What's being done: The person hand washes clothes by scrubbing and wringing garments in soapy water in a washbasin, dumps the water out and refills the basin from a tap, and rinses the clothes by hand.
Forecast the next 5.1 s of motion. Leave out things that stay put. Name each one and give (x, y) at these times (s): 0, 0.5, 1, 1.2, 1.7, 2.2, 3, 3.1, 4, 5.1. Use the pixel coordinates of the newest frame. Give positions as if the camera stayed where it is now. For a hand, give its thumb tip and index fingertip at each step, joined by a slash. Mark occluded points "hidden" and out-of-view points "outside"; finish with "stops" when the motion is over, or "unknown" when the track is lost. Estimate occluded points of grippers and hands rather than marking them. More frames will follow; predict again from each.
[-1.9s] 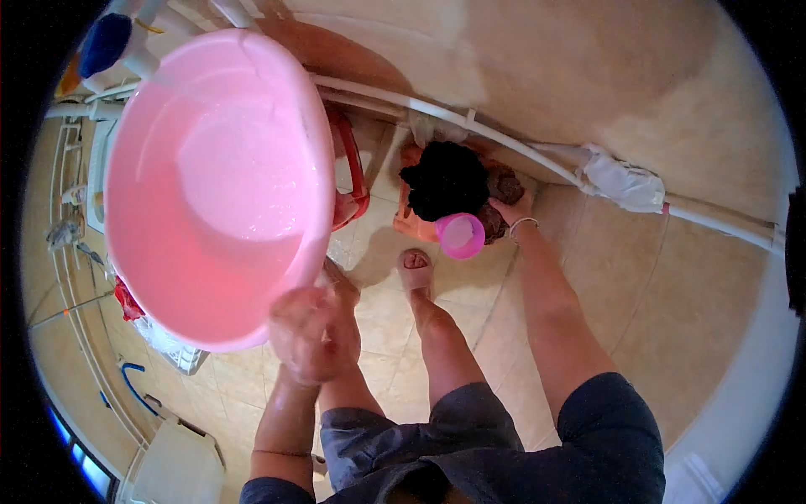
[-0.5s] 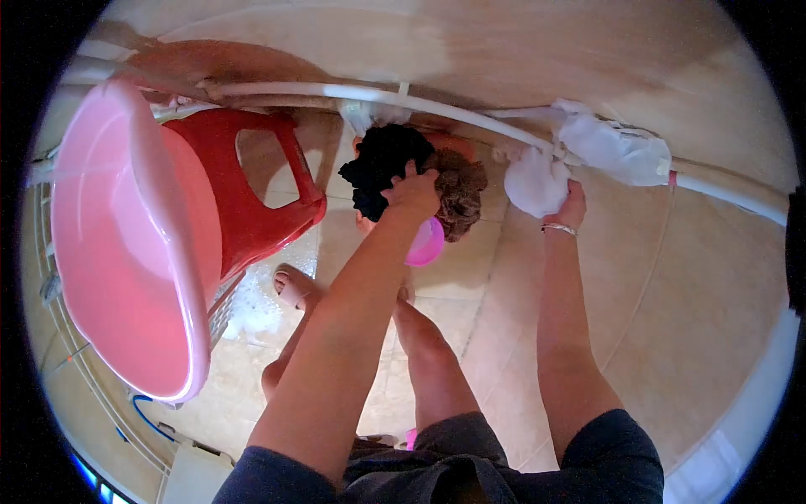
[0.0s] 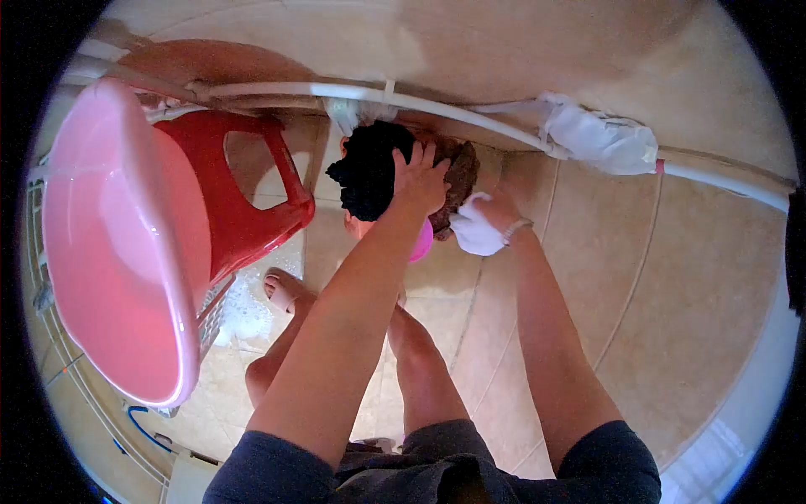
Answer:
white garment: (476, 227) (477, 228) (478, 326) (377, 378) (78, 382) (87, 335) (128, 229) (125, 232) (118, 245) (103, 282)
black garment: (373, 168) (384, 163) (345, 179) (345, 179) (345, 179) hidden hidden hidden hidden hidden
left hand: (447, 183)/(444, 159) (381, 172)/(382, 155) (420, 303)/(422, 274) (323, 319)/(365, 313) (61, 350)/(72, 339) (68, 324)/(79, 333) (126, 288)/(116, 286) (124, 290)/(114, 289) (128, 270)/(145, 259) (100, 273)/(109, 256)
right hand: (473, 204)/(482, 176) (480, 211)/(478, 192) (480, 309)/(474, 309) (379, 361)/(379, 363) unknown

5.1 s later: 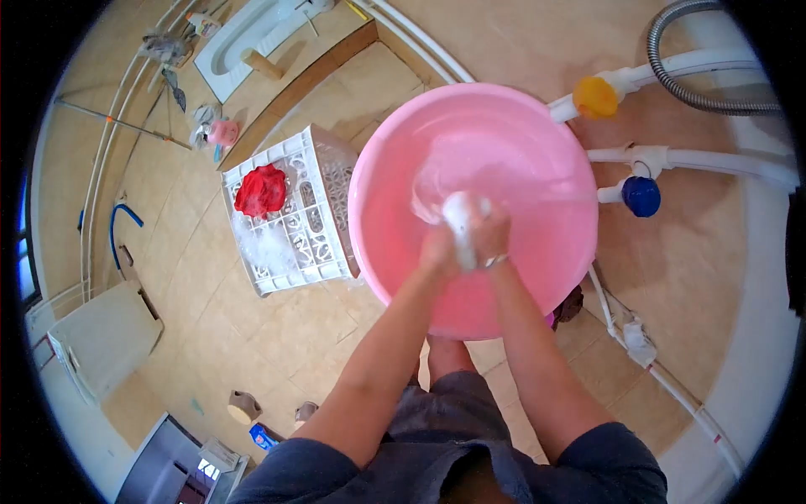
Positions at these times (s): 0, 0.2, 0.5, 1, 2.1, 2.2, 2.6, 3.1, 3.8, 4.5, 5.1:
white garment: (460, 222) (473, 211) (441, 197) (461, 246) (489, 256) (492, 258) (492, 226) (454, 224) (462, 202) (492, 216) (523, 245)
left hand: (448, 205)/(464, 206) (449, 196)/(459, 202) (424, 203)/(432, 211) (442, 217)/(482, 212) (465, 264)/(473, 241) (462, 274)/(465, 253) (437, 236)/(435, 221) (429, 226)/(409, 214) (423, 218)/(407, 209) (514, 228)/(503, 205) (539, 266)/(530, 246)
right hand: (465, 201)/(470, 202) (496, 185)/(505, 186) (455, 232)/(463, 220) (496, 271)/(503, 251) (508, 259)/(504, 254) (512, 270)/(504, 261) (576, 237)/(567, 227) (479, 209)/(495, 203) (481, 215)/(498, 186) (508, 180)/(518, 184) (521, 191)/(521, 211)

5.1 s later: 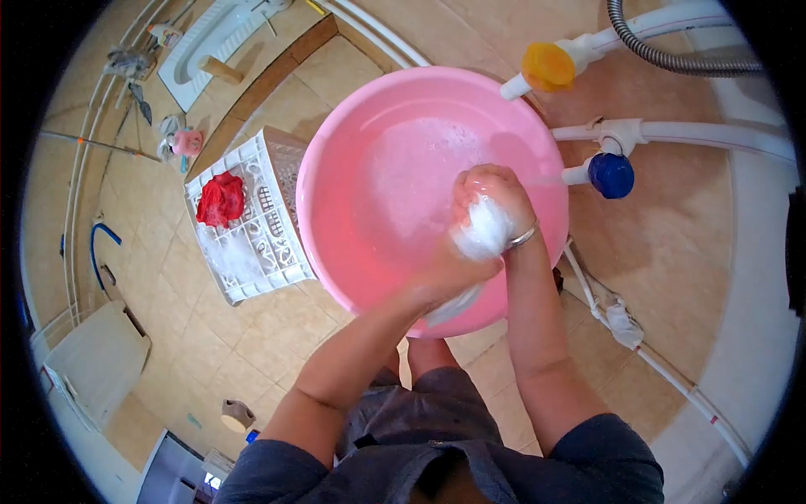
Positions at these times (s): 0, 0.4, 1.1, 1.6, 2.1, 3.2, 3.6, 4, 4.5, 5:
white garment: (480, 237) (450, 222) (437, 189) (409, 207) (421, 211) (419, 234) (448, 199) (488, 248) (457, 212) (450, 172)
left hand: (500, 258)/(490, 237) (451, 243)/(445, 228) (376, 166)/(363, 157) (408, 189)/(410, 187) (392, 218)/(387, 215) (423, 182)/(428, 184) (478, 216)/(475, 206) (480, 251)/(514, 257) (484, 238)/(474, 220) (379, 179)/(373, 164)
right hand: (472, 178)/(474, 201) (454, 187)/(456, 191) (488, 206)/(502, 184) (407, 186)/(428, 179) (426, 193)/(433, 177) (426, 256)/(430, 229) (467, 167)/(476, 182) (538, 196)/(503, 181) (454, 184)/(454, 189) (472, 190)/(483, 183)

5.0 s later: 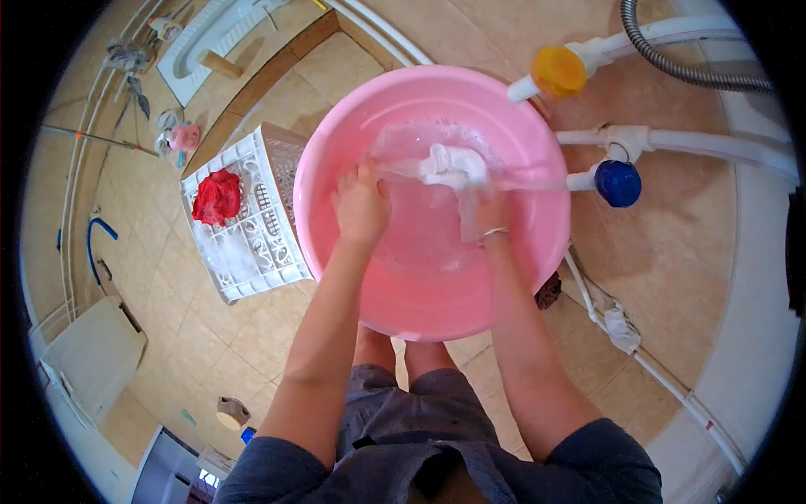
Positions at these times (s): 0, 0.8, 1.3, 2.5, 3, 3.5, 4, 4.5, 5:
white garment: (451, 174) (434, 210) (436, 210) (427, 233) (423, 231) (397, 217) (328, 306) (285, 338) (282, 364)
large pink plastic basin: (432, 203) (432, 203) (432, 203) (432, 203) (432, 203) (432, 203) (434, 204) (401, 255) (270, 299)
left hand: (378, 180)/(373, 164) (407, 218)/(409, 223) (411, 219)/(411, 228) (388, 204)/(398, 208) (422, 220)/(408, 206) (389, 186)/(406, 196) (297, 272)/(327, 260) (274, 312)/(298, 299) (267, 343)/(287, 333)
right hand: (473, 192)/(484, 185) (611, 201)/(625, 172) (603, 185)/(628, 169) (438, 175)/(461, 157) (427, 187)/(420, 197) (387, 228)/(399, 220) (539, 248)/(544, 230) (504, 339)/(519, 301) (287, 363)/(305, 326)

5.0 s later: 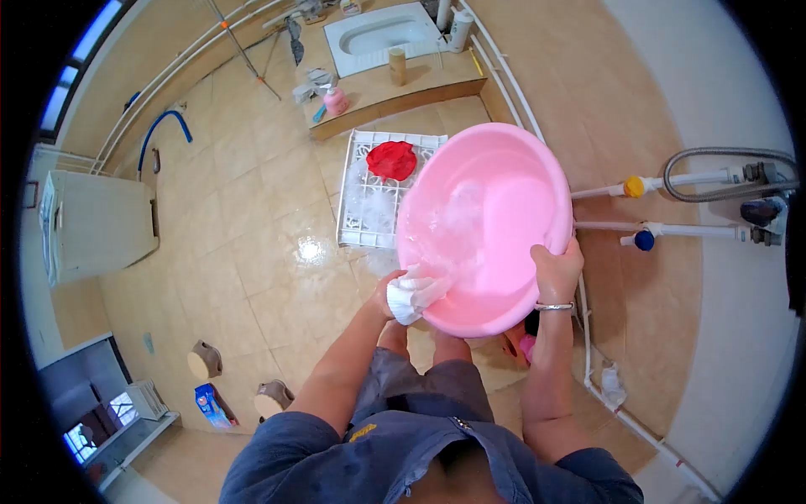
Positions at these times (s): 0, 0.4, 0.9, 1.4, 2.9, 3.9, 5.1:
white garment: (412, 296) (397, 290) (398, 301) (396, 300) (477, 296) (440, 327) (405, 300)
large pink plastic basin: (485, 229) (481, 199) (471, 147) (514, 221) (555, 233) (522, 233) (539, 253)
left hand: (411, 274)/(433, 273) (391, 265)/(417, 266) (398, 274)/(416, 276) (394, 274)/(412, 278) (485, 267)/(499, 280) (451, 302)/(464, 310) (405, 270)/(424, 276)
right hand: (538, 244)/(548, 233) (506, 229)/(518, 221) (491, 242)/(510, 243) (569, 274)/(581, 259) (639, 245)/(647, 230) (576, 278)/(589, 266) (565, 320)/(575, 314)

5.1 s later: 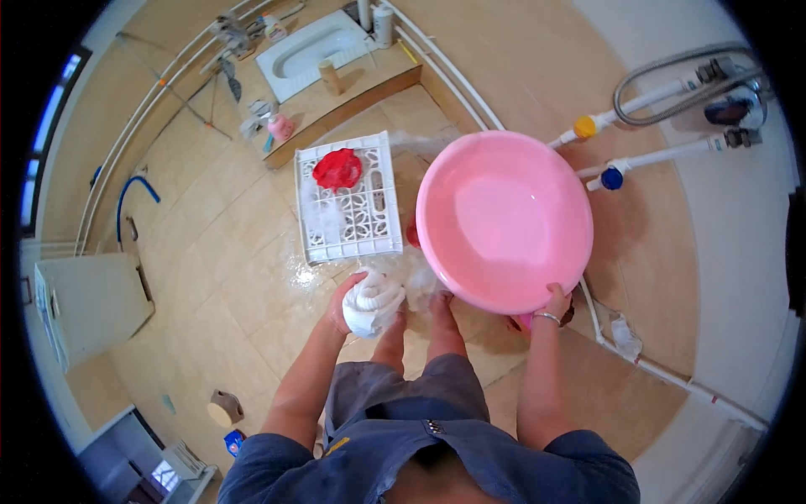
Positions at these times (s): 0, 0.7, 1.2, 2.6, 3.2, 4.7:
white garment: (371, 304) (489, 273) (517, 254) (516, 244) (501, 216) (515, 249)
left hand: (365, 273)/(385, 275) (486, 244)/(501, 247) (508, 222)/(523, 225) (490, 237)/(491, 226) (486, 242)/(477, 227) (484, 250)/(484, 243)
right hand: (550, 284)/(560, 275) (599, 173)/(612, 172) (606, 186)/(615, 168) (538, 262)/(546, 254) (524, 250)/(528, 246) (534, 269)/(541, 254)

